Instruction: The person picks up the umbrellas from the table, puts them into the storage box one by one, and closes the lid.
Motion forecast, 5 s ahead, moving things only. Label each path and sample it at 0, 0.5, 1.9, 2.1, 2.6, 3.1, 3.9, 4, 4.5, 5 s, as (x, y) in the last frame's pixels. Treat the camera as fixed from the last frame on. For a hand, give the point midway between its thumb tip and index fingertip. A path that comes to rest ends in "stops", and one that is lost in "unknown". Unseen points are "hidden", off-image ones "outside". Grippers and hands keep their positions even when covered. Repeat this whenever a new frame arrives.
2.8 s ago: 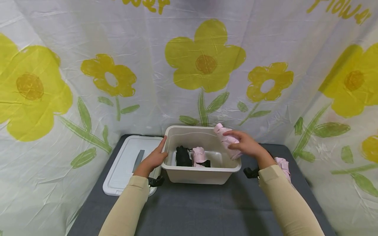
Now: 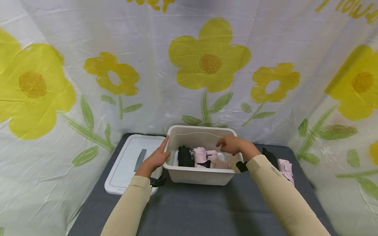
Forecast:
right hand: (215, 148) (219, 146) (252, 152) (255, 155) (259, 160) (260, 163) (261, 166) (261, 166) (263, 163) (260, 157)

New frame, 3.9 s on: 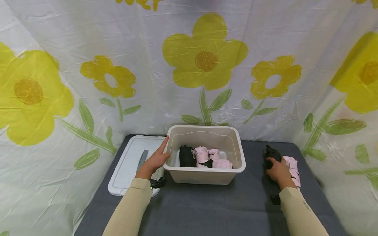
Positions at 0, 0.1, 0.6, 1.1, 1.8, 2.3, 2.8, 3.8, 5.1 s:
black folded umbrella: (272, 161) (272, 160) (274, 159) (272, 153) (265, 152) (257, 147) (246, 143) (225, 141) (221, 150)
right hand: (264, 164) (264, 164) (266, 161) (262, 155) (255, 148) (248, 143) (238, 139) (216, 138) (211, 151)

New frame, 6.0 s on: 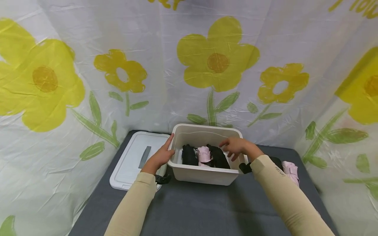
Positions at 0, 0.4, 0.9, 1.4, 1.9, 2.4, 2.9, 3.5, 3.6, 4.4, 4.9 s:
black folded umbrella in sleeve: (276, 166) (276, 166) (276, 166) (276, 166) (276, 166) (276, 166) (276, 166) (282, 171) stops
right hand: (218, 147) (218, 145) (225, 144) (241, 143) (254, 145) (261, 151) (263, 159) (265, 164) (265, 164) (264, 166) (265, 168)

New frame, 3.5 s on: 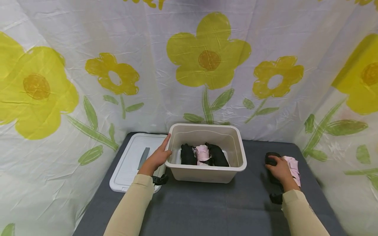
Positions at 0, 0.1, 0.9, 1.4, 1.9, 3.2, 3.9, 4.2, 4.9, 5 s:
black folded umbrella in sleeve: (275, 168) (275, 168) (275, 166) (276, 166) (275, 167) (266, 165) (261, 157) (258, 153) (242, 143) (241, 142)
right hand: (264, 161) (264, 161) (263, 162) (265, 164) (265, 166) (258, 158) (254, 149) (251, 144) (236, 136) (235, 135)

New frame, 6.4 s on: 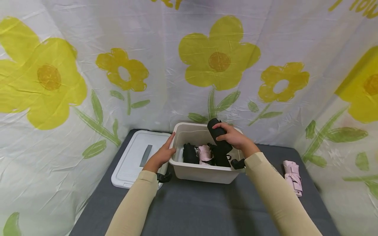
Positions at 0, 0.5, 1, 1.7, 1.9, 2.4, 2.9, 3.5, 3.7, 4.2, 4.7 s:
black folded umbrella in sleeve: (220, 136) (214, 141) (212, 151) (209, 152) stops
right hand: (211, 133) (205, 138) (205, 140) (206, 139) (209, 139) (217, 141) (225, 143) (236, 143) (240, 142) (250, 146) (257, 150)

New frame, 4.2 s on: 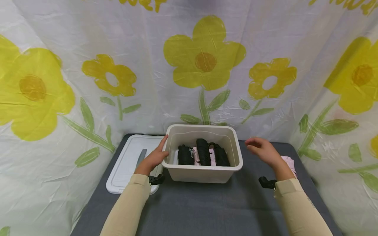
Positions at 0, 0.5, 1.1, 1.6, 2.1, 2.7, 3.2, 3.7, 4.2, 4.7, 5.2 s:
pink folded umbrella: (289, 172) (289, 172) (289, 172) (289, 172) (289, 172) (289, 172) (289, 172) (291, 173) (289, 175) (278, 170) (269, 157)
right hand: (242, 145) (250, 148) (258, 155) (263, 159) (269, 162) (273, 164) (276, 165) (280, 167) (276, 172) (267, 165) (257, 154)

